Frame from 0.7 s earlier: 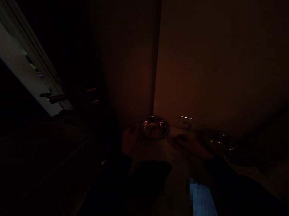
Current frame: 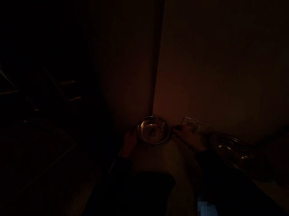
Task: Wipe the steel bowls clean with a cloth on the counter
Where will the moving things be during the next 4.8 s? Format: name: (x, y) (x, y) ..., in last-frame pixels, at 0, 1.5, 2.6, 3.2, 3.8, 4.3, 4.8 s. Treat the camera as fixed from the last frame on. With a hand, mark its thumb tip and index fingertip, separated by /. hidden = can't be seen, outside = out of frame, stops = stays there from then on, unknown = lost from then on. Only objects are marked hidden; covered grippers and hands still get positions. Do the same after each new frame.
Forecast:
round steel bowl with sticker: (154, 130) (167, 131) (210, 165) (204, 163) stops
left hand: (136, 128)/(139, 128) (144, 130)/(145, 125) (180, 156)/(181, 149) (169, 156)/(168, 153) (157, 148)/(157, 141) stops
right hand: (170, 128)/(169, 131) (187, 127)/(187, 133) (227, 158)/(224, 164) (225, 163)/(216, 165) (226, 165)/(219, 159) (178, 146)/(173, 143) (167, 144)/(163, 143)

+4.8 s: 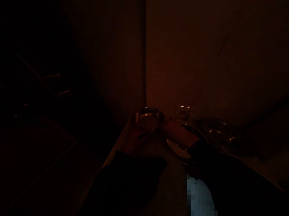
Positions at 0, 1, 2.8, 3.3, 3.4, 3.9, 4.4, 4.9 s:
dark green cloth: (149, 171) (149, 174) (180, 169) (179, 156) (174, 155) (189, 173) (179, 171) (185, 171)
left hand: (149, 135)/(150, 131) (148, 167)/(146, 151) (160, 145)/(163, 126) (149, 137)/(140, 121) (150, 137)/(145, 122) (174, 178)/(178, 169) (176, 154)/(178, 149) (190, 161)/(186, 151)
right hand: (160, 131)/(157, 131) (184, 163)/(178, 157) (221, 164)/(197, 148) (209, 153)/(198, 130) (210, 165)/(203, 125) (212, 162)/(197, 151) (202, 182)/(187, 167) (211, 174)/(200, 146)

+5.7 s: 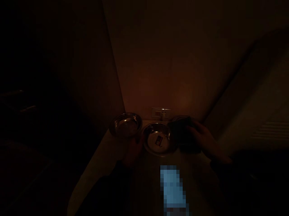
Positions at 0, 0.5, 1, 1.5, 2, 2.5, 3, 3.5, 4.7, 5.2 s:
round steel bowl with sticker: (159, 139) (156, 137) (154, 137) (152, 140) (150, 141) stops
dark green cloth: (184, 134) (182, 131) (165, 141) (160, 145) (155, 150) (155, 150) stops
left hand: (145, 134)/(144, 138) (143, 132)/(144, 129) (141, 132)/(145, 128) (142, 135)/(145, 133) (142, 135)/(147, 133) (141, 134)/(146, 134) (141, 135)/(146, 133) (142, 134)/(145, 134) (143, 136)/(146, 131) (142, 134)/(145, 130)
right hand: (186, 125)/(182, 122) (186, 127)/(185, 122) (171, 139)/(169, 132) (162, 137)/(158, 132) (155, 151)/(148, 147) (153, 147)/(147, 144) (155, 149)/(147, 146) (154, 149)/(146, 147) (156, 149)/(148, 147) (154, 152)/(146, 152)

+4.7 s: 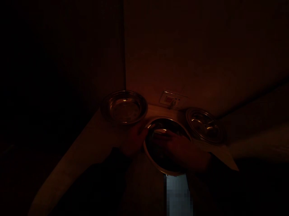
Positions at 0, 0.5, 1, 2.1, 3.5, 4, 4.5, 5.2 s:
dark green cloth: (161, 152) (160, 151) (160, 150) (163, 150) (162, 143) (163, 144) (161, 148) (161, 147)
right hand: (163, 147)/(151, 141) (161, 151)/(149, 148) (153, 143)/(149, 140) (161, 144)/(153, 138) (162, 142)/(154, 139) (161, 140)/(154, 136) (161, 150)/(151, 148) (162, 151)/(152, 149)

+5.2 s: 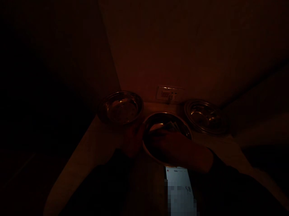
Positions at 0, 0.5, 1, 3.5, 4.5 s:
right hand: (159, 148)/(150, 146) (160, 136)/(154, 132) (159, 139)/(151, 134) (161, 147)/(155, 147) (163, 137)/(157, 134)

